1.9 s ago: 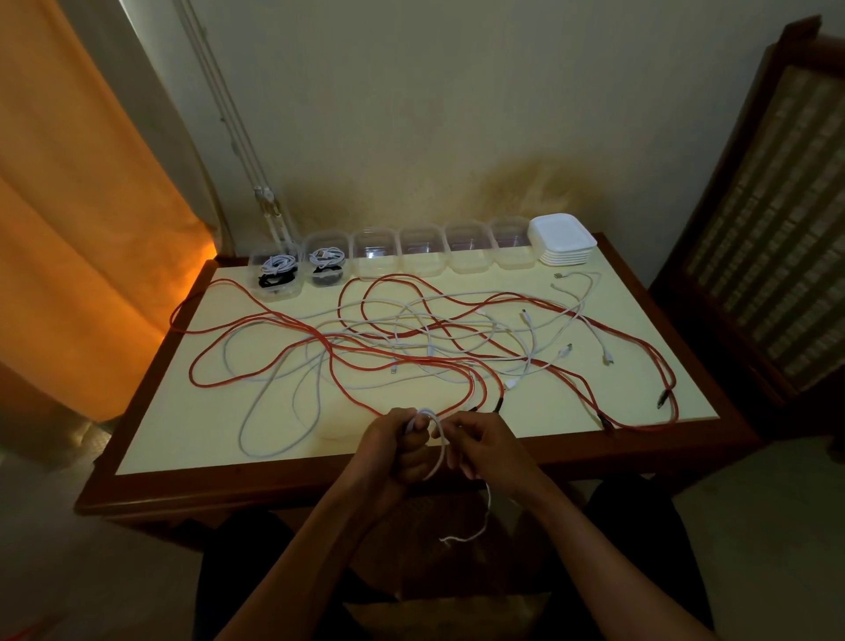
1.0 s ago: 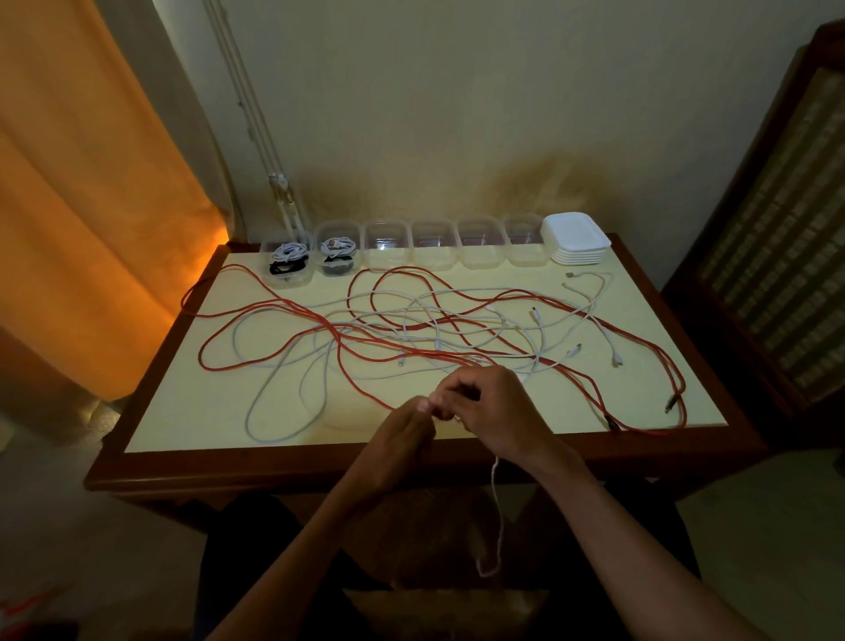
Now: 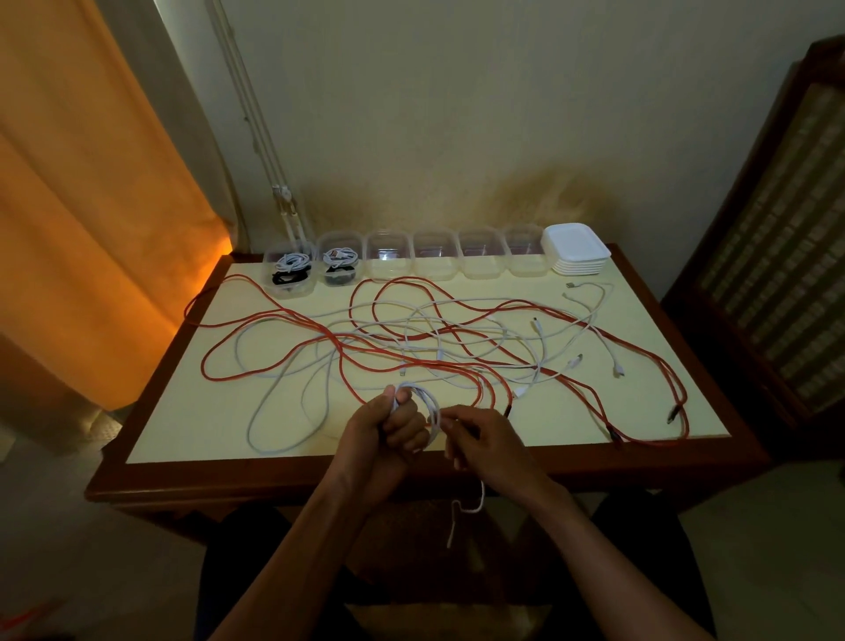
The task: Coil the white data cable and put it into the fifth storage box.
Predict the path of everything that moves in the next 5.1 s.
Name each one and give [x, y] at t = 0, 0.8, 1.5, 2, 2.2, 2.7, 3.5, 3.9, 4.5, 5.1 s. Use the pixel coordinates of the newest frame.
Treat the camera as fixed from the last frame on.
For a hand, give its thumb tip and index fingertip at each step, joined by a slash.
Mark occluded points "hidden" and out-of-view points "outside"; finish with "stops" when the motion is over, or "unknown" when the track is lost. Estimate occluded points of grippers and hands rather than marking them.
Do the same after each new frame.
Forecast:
white data cable: [425, 410] [430, 427] [448, 424] [397, 419] [409, 406] [439, 426] [445, 453] [449, 430] [452, 428] [450, 417]
left hand: [399, 389]/[406, 402] [426, 408]/[447, 444] [432, 404]/[435, 437] [373, 391]/[376, 417] [377, 384]/[405, 392] [439, 418]/[454, 448] [430, 421]/[443, 440] [428, 394]/[437, 426] [437, 391]/[444, 413] [431, 385]/[435, 399]
right hand: [443, 417]/[427, 416] [438, 413]/[439, 425] [463, 381]/[446, 437] [455, 438]/[449, 452] [427, 453]/[420, 467] [431, 436]/[430, 442] [439, 408]/[434, 439] [463, 401]/[454, 407] [452, 407]/[452, 384] [470, 399]/[460, 423]

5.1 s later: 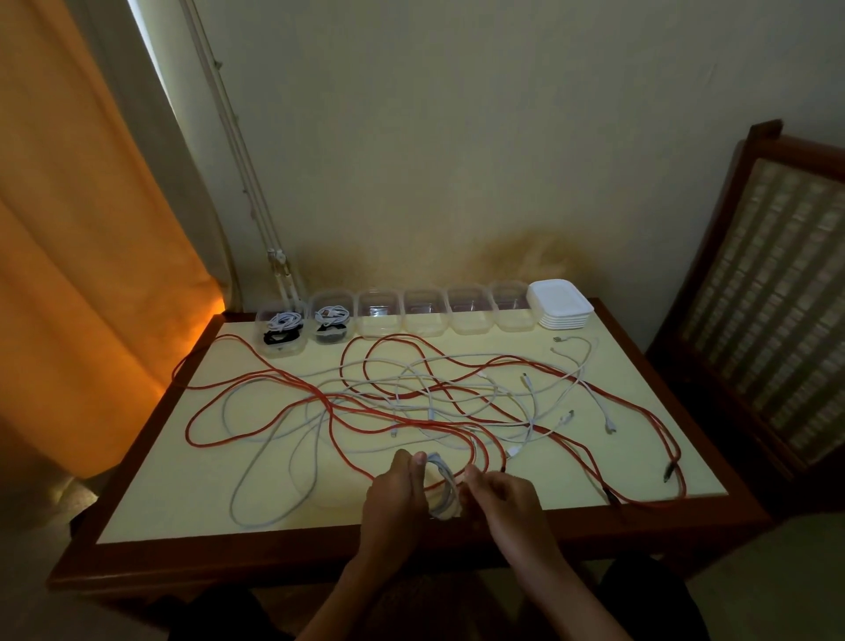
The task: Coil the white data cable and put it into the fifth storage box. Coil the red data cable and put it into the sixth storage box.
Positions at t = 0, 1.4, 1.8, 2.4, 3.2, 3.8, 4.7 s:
white data cable: [442, 485] [438, 496] [436, 497] [428, 486] [433, 430] [394, 330] [379, 319]
left hand: [422, 451]/[426, 465] [429, 457]/[451, 488] [422, 459]/[439, 489] [419, 488]/[426, 469] [348, 428]/[352, 432] [322, 407]/[310, 387] [322, 407]/[309, 388]
right hand: [462, 466]/[453, 491] [449, 481]/[441, 467] [438, 484]/[435, 459] [435, 463]/[433, 460] [439, 421]/[432, 418] [403, 323]/[406, 322] [395, 394]/[395, 400]

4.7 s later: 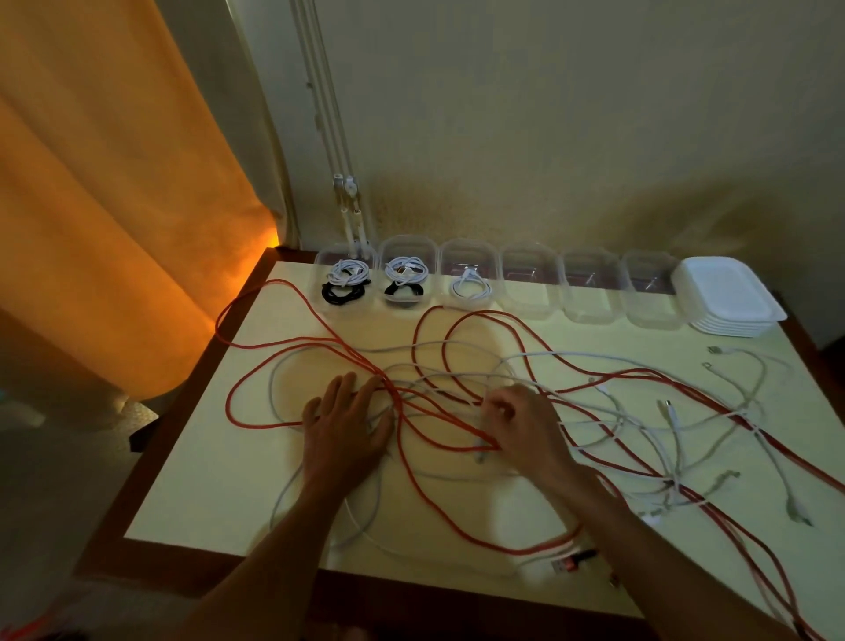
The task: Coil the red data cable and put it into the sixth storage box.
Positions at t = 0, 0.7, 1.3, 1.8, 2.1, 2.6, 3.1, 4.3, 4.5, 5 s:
red data cable: [400, 403] [396, 404] [386, 417] [456, 410] [450, 461] [483, 544] [409, 520] [402, 511] [401, 505] [397, 488]
left hand: [391, 409]/[375, 374] [355, 402]/[359, 404] [363, 395]/[359, 387] [390, 406]/[393, 409] [336, 395]/[354, 409] [373, 494]/[386, 514] outside [431, 494]/[397, 503] [416, 521]/[381, 506] [409, 520]/[394, 531]
right hand: [487, 406]/[486, 412] [478, 412]/[478, 427] [430, 409]/[428, 434] [632, 328]/[640, 361] [585, 495]/[614, 512] [711, 571]/[697, 638] [616, 558]/[609, 571] outside outside outside

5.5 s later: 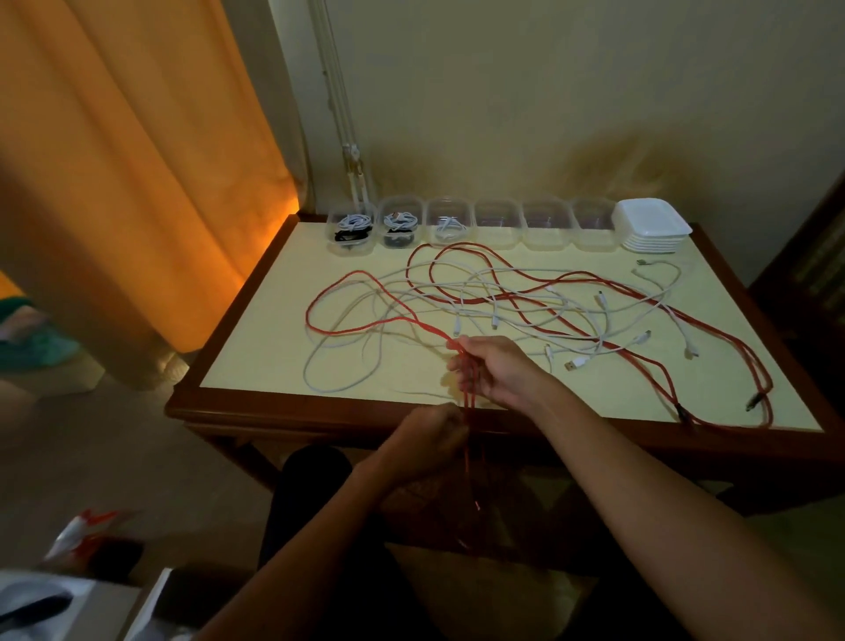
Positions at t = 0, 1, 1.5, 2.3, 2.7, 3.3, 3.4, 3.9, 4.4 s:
red data cable: [436, 332] [513, 346] [499, 346] [503, 394] [493, 369] [467, 399] [489, 426] [496, 440] [502, 451]
left hand: [465, 426]/[462, 433] [485, 369]/[477, 368] [337, 324]/[356, 335] [494, 374]/[507, 395] [441, 386]/[448, 410] [449, 395]/[457, 420] [475, 415]/[476, 442] [491, 423]/[484, 458] [475, 411]/[485, 445]
right hand: [462, 339]/[446, 352] [498, 368]/[495, 378] [667, 359]/[656, 400] [507, 415]/[499, 386] [577, 401]/[573, 363] [544, 435]/[538, 394] [513, 447]/[512, 386] [506, 441]/[492, 459] [529, 434]/[512, 418]

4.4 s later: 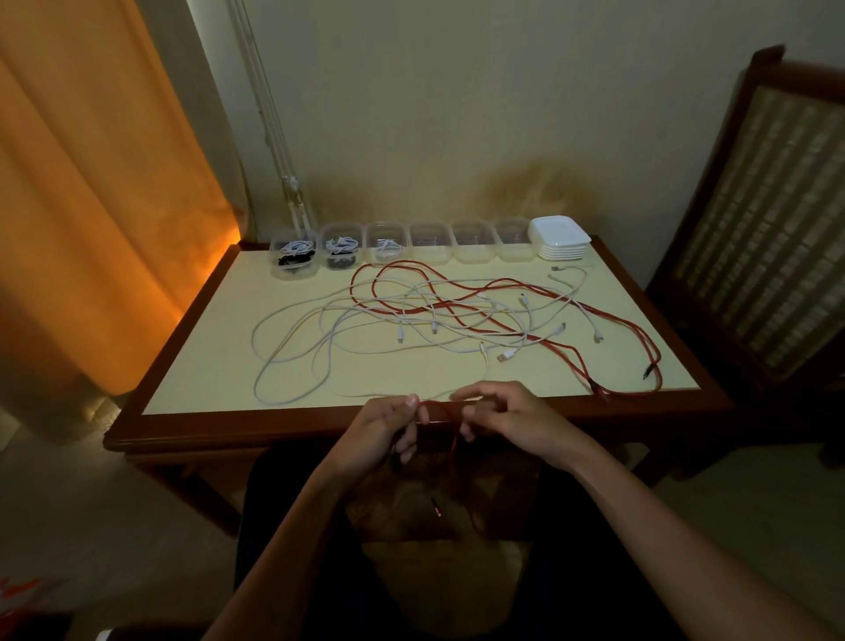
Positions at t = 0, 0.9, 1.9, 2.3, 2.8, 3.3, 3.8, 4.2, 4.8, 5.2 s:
red data cable: [442, 426] [417, 413] [434, 395] [433, 397] [392, 438] [432, 383] [446, 410] [426, 374] [462, 395] [449, 396]
left hand: [416, 392]/[427, 422] [410, 373]/[425, 367] [433, 410]/[453, 425] [443, 415]/[447, 426] [367, 365]/[395, 375] [430, 389]/[444, 409] [434, 388]/[431, 419] [394, 352]/[407, 368] [455, 394]/[475, 425] [450, 406]/[457, 418]
right hand: [465, 408]/[449, 397] [437, 422]/[428, 434] [458, 360]/[443, 383] [457, 364]/[446, 387] [421, 492]/[404, 489] [449, 366]/[443, 383] [450, 370]/[444, 383] [446, 389]/[432, 382] [481, 372]/[473, 387] [464, 374]/[463, 376]

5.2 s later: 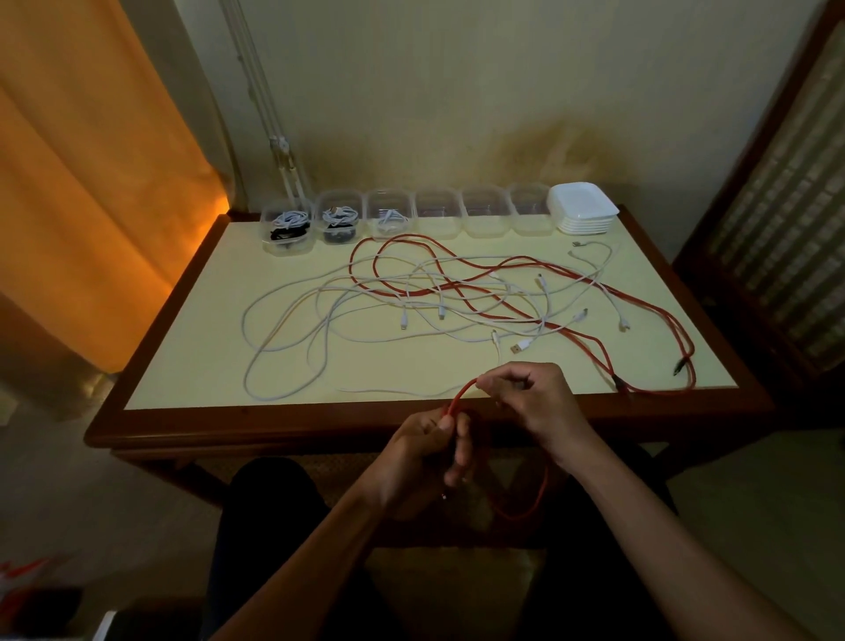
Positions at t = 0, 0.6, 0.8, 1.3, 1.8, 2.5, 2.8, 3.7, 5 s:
red data cable: [458, 407] [399, 434] [426, 414] [443, 414] [437, 412] [442, 424] [453, 413] [464, 409] [463, 410]
left hand: [459, 420]/[467, 435] [381, 384]/[411, 406] [434, 406]/[455, 436] [450, 421]/[456, 445] [398, 380]/[422, 421] [433, 410]/[443, 450] [445, 419]/[447, 448] [456, 396]/[459, 440] [437, 378]/[438, 412]
right hand: [476, 379]/[475, 382] [433, 460]/[436, 475] [449, 403]/[446, 421] [456, 389]/[452, 414] [446, 391]/[454, 433] [451, 401]/[461, 422] [463, 374]/[470, 401] [469, 367]/[467, 396] [459, 366]/[454, 394]

